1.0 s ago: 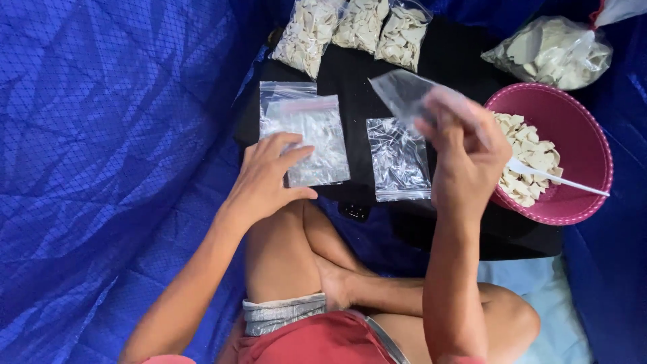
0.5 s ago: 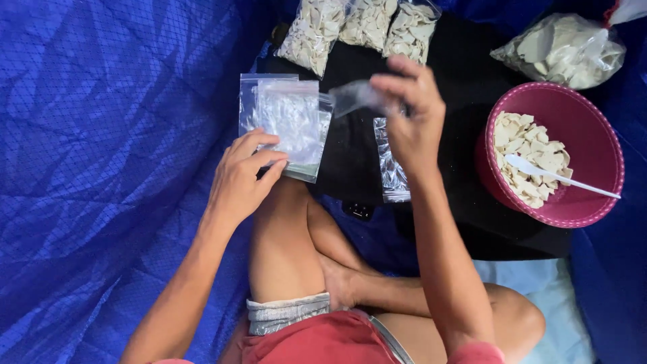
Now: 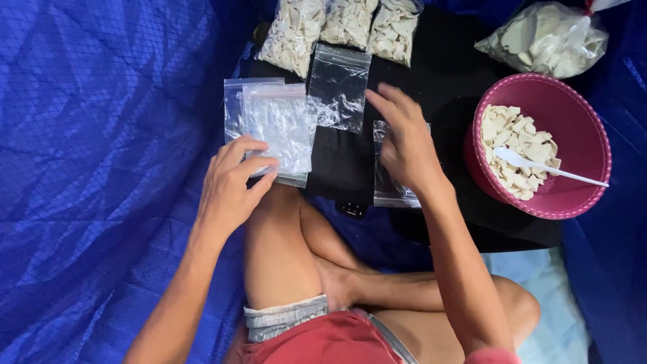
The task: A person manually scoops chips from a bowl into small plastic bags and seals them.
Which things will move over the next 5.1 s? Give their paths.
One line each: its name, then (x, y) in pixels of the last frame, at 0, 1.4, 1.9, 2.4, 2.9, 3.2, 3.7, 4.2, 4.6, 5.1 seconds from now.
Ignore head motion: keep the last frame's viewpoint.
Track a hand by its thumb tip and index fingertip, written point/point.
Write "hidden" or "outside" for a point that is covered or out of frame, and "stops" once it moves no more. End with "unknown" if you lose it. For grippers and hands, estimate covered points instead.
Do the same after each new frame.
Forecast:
clear zip bag: (338, 88) (288, 140) (295, 133) (284, 138) stops
clear zip bag: (396, 170) (396, 170) (396, 170) (433, 173) (420, 176) (422, 142) (421, 123) (417, 131) (443, 126) (451, 146)
left hand: (277, 174)/(277, 165) (251, 138)/(268, 123) (275, 129)/(260, 90) (276, 130)/(258, 92) (371, 158)/(357, 109) (419, 190)/(421, 169) (399, 162)/(403, 160) (394, 166)/(395, 164) (391, 156)/(386, 157) (416, 149)/(391, 110)
right hand: (390, 134)/(363, 97) (305, 168)/(302, 178) (340, 199)/(317, 184) (420, 211)/(417, 198) (431, 195)/(425, 174) (429, 165)/(421, 147) (416, 166)/(406, 141) (409, 159)/(399, 151) (421, 160)/(412, 158) (396, 191)/(432, 137)

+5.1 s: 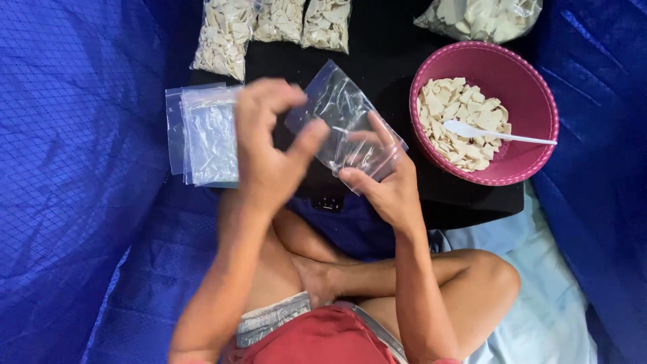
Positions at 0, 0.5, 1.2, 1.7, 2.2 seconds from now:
clear zip bag: (346, 123) (352, 153) (346, 165) (344, 185) (351, 205)
left hand: (333, 131)/(305, 96) (325, 139)/(311, 96) (344, 188)/(331, 107) (357, 203)/(358, 130) (366, 205)/(375, 152)
right hand: (341, 175)/(368, 115) (365, 168)/(360, 141) (350, 201)/(360, 149) (364, 179)/(359, 204) (365, 196)/(360, 202)

